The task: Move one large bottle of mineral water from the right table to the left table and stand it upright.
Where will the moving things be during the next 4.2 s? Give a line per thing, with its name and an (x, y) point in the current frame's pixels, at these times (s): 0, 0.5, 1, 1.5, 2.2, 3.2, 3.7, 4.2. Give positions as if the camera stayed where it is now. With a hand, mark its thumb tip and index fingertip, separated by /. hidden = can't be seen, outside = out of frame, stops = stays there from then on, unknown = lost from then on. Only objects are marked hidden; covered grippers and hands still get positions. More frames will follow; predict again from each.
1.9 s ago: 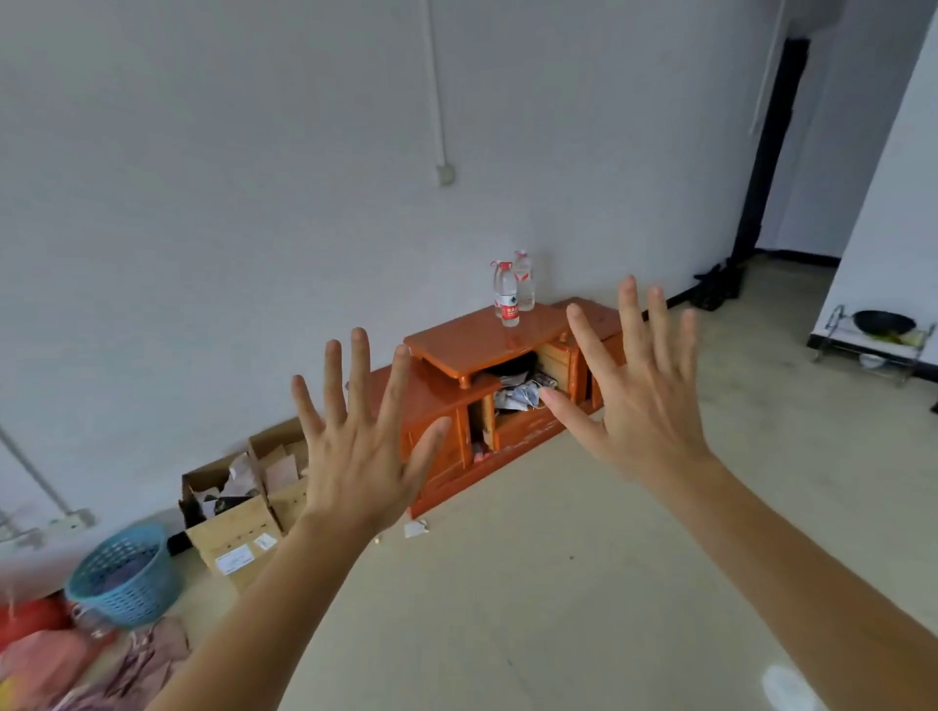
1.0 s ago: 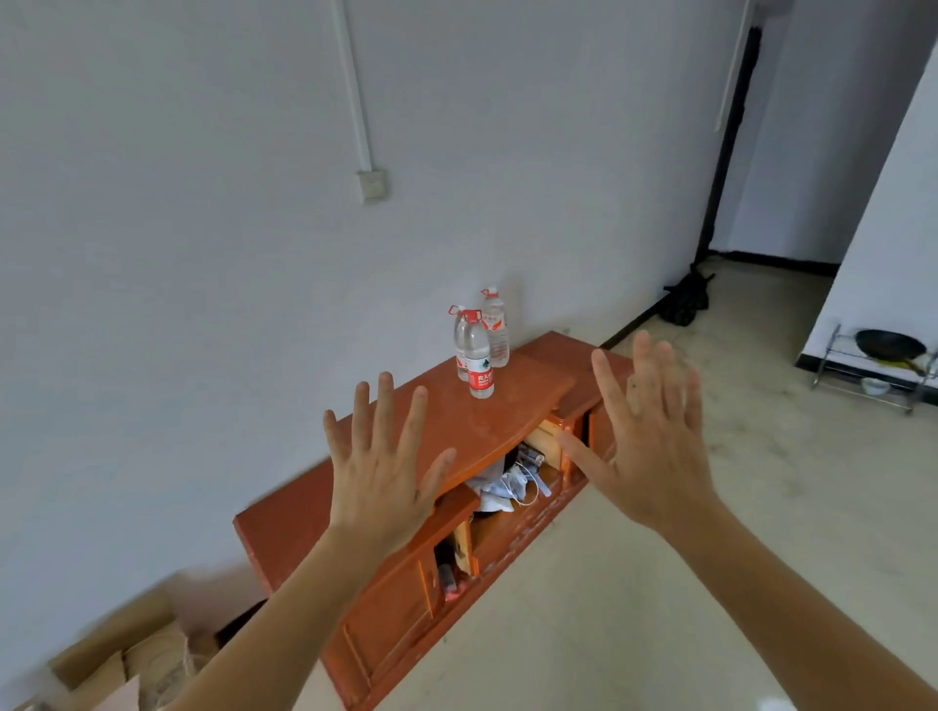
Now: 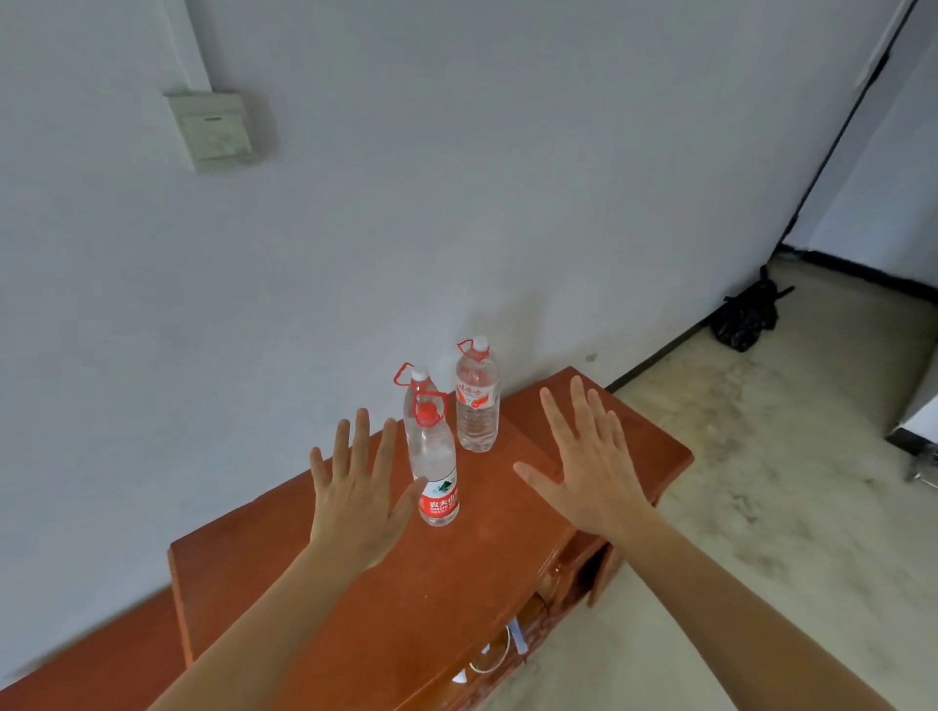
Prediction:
large water bottle with white cap and red handle: (478, 397) (478, 397) (479, 394) (528, 396) (526, 486) (540, 509) (486, 567) outside
left hand: (423, 472)/(390, 424) (470, 429)/(436, 394) (506, 423)/(481, 398) (529, 425)/(489, 387) (532, 489)/(511, 449) (540, 516)/(516, 477) (506, 577)/(456, 541) outside
right hand: (517, 456)/(552, 384) (494, 370)/(507, 323) (474, 361)/(471, 344) (557, 349)/(558, 348) (574, 427)/(576, 414) (575, 488)/(539, 456) (518, 537)/(479, 509) (448, 644)/(397, 627)

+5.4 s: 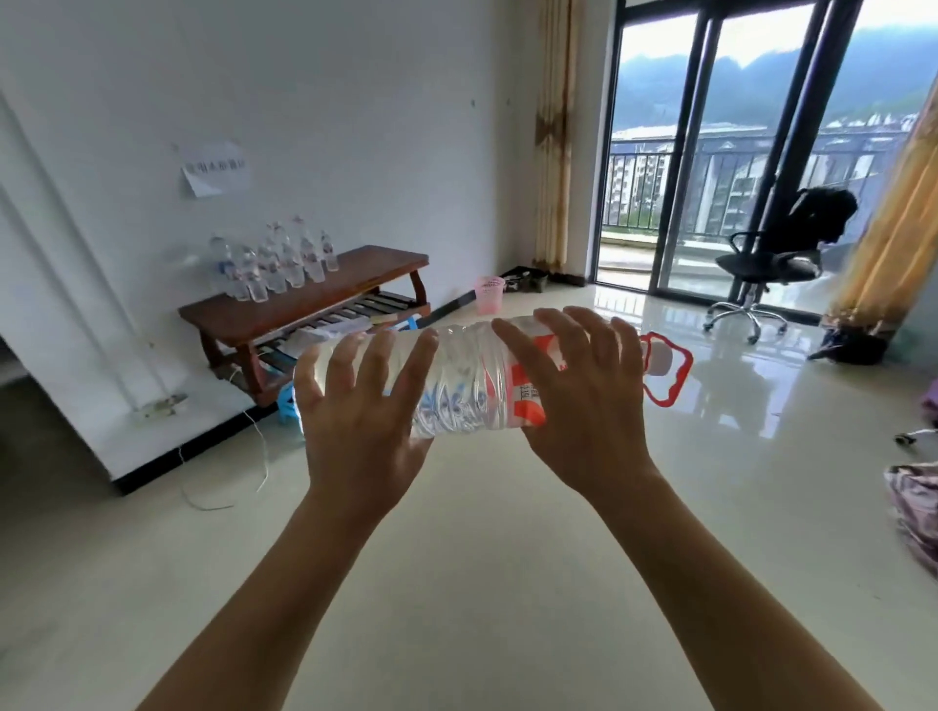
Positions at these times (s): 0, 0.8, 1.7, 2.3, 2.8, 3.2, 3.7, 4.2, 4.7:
large water bottle with white cap and red handle: (476, 378) (355, 288) (340, 274) (374, 253) (380, 265) (376, 290) (378, 303) (354, 296) (354, 296)
left hand: (424, 417)/(409, 325) (288, 250)/(280, 200) (311, 225)/(306, 196) (341, 209)/(334, 189) (367, 212)/(353, 204) (370, 235)/(356, 233) (362, 246)/(353, 243) (344, 238)/(338, 246) (329, 232)/(313, 236)
right hand: (501, 397)/(515, 316) (339, 242)/(325, 195) (343, 225)/(328, 195) (359, 204)/(359, 179) (373, 188)/(374, 199) (354, 211)/(363, 210) (352, 227)/(354, 219) (362, 236)/(363, 234) (332, 224)/(318, 225)

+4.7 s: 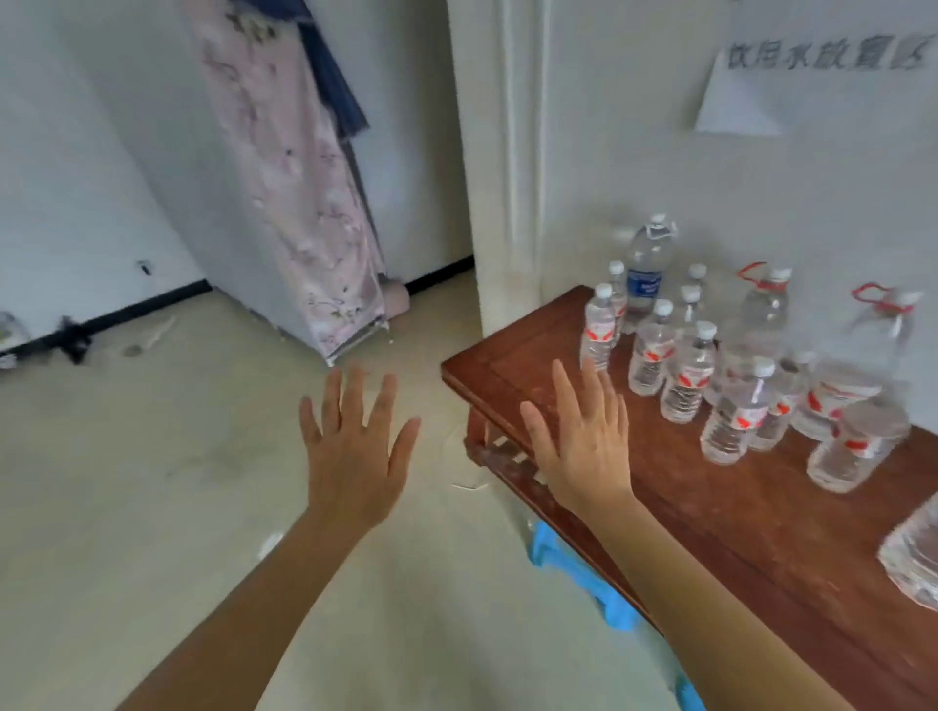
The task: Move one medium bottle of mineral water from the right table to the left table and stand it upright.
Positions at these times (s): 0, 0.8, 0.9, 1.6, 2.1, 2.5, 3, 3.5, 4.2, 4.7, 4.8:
left hand: (409, 418)/(386, 385) outside outside outside outside outside outside outside outside outside outside
right hand: (529, 408)/(554, 370) outside outside outside outside outside outside outside outside outside outside

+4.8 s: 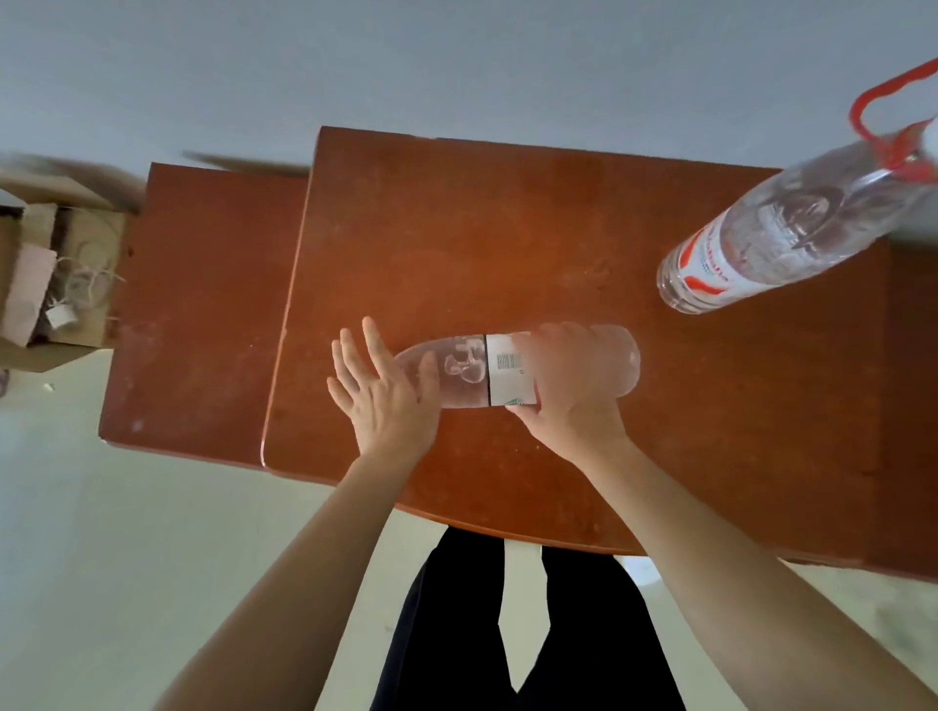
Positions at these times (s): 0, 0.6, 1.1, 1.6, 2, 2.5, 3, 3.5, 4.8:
medium water bottle with red cap: (495, 368) (498, 361) (541, 541) outside hidden hidden hidden hidden hidden
left hand: (426, 353)/(369, 321) (471, 361)/(438, 339) (539, 605)/(466, 539) outside unknown
right hand: (512, 405)/(524, 339) (533, 395)/(523, 326) (589, 548)/(538, 500) outside unknown

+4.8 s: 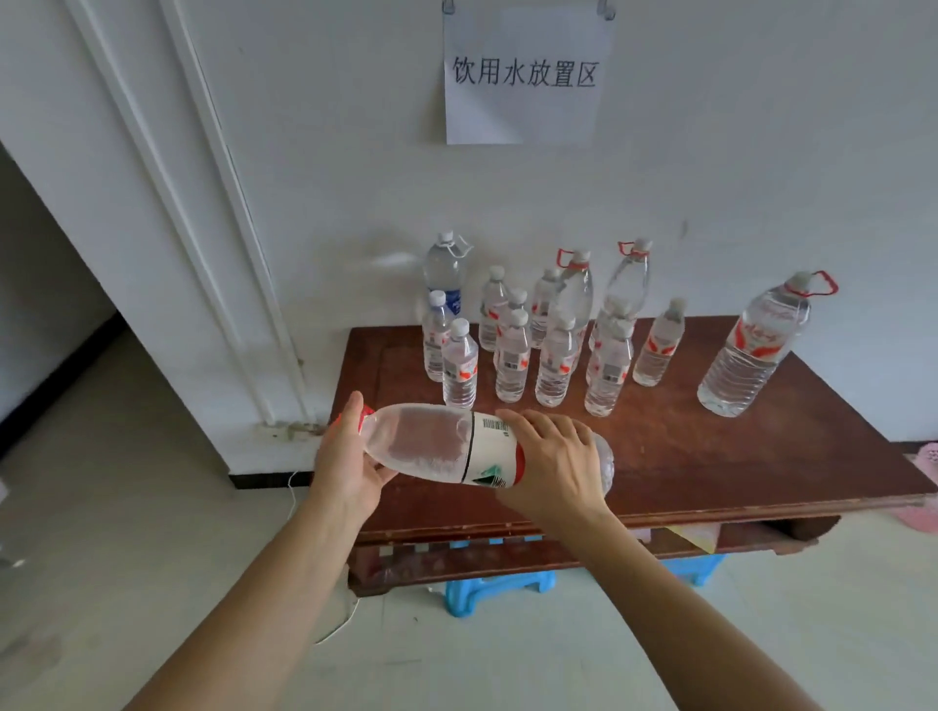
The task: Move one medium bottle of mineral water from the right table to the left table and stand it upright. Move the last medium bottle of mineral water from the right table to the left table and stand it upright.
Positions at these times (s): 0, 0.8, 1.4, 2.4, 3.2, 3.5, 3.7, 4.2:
medium water bottle with red cap: (481, 449) (420, 271) (382, 300) (385, 396) hidden hidden hidden hidden
left hand: (364, 394)/(371, 406) (418, 284)/(374, 247) (407, 298)/(396, 268) outside unknown
right hand: (495, 489)/(503, 412) (390, 380)/(420, 350) (380, 383)/(416, 364) outside unknown

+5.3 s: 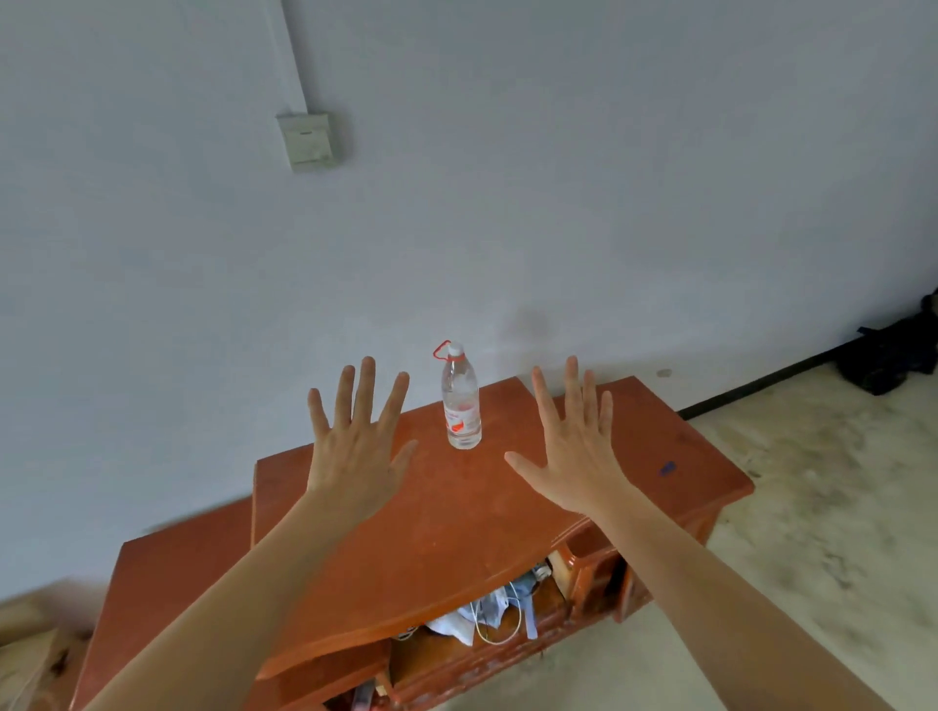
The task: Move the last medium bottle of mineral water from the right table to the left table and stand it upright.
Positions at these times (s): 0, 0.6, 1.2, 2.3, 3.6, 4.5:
medium water bottle with white cap and red handle: (460, 397) (460, 397) (431, 409) (433, 502) hidden hidden
left hand: (417, 435)/(395, 371) (456, 319)/(438, 295) (418, 368)/(410, 360) (433, 506)/(405, 477) unknown
right hand: (505, 447)/(541, 364) (490, 358)/(516, 306) (438, 424)/(436, 388) (454, 491)/(436, 453) unknown

